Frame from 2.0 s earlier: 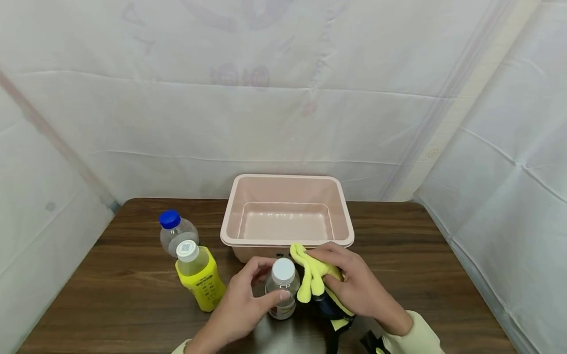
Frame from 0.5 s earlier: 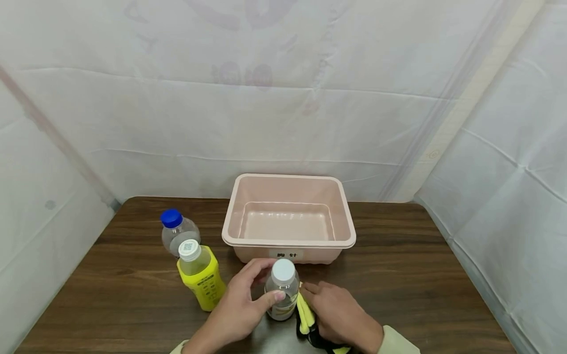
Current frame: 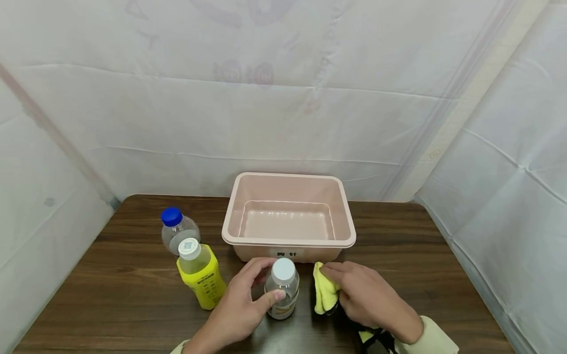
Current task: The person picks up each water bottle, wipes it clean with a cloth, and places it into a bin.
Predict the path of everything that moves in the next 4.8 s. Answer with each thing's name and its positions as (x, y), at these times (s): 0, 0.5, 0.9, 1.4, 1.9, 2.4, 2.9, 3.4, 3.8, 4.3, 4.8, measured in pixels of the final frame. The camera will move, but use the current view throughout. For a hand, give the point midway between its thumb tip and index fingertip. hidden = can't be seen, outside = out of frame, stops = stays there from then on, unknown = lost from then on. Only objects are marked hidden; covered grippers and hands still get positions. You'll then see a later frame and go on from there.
yellow cloth with black trim: (335, 299) (341, 293) (330, 305) (324, 315) (325, 314) stops
right hand: (324, 281) (329, 274) (315, 288) (302, 318) (300, 317) (304, 310) (319, 298) (337, 282) (347, 274) (354, 259) (352, 235)

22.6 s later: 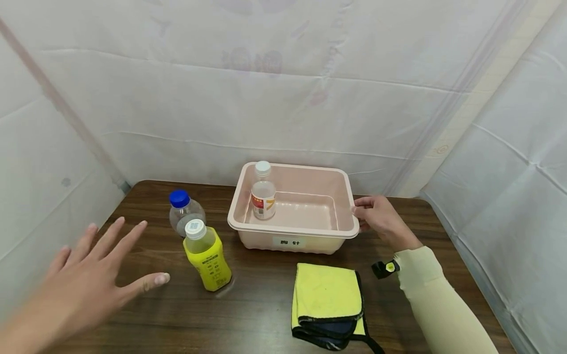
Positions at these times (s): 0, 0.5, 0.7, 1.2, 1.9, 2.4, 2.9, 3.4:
left hand: (144, 246) (162, 250) (169, 252) (183, 251) (189, 252) stops

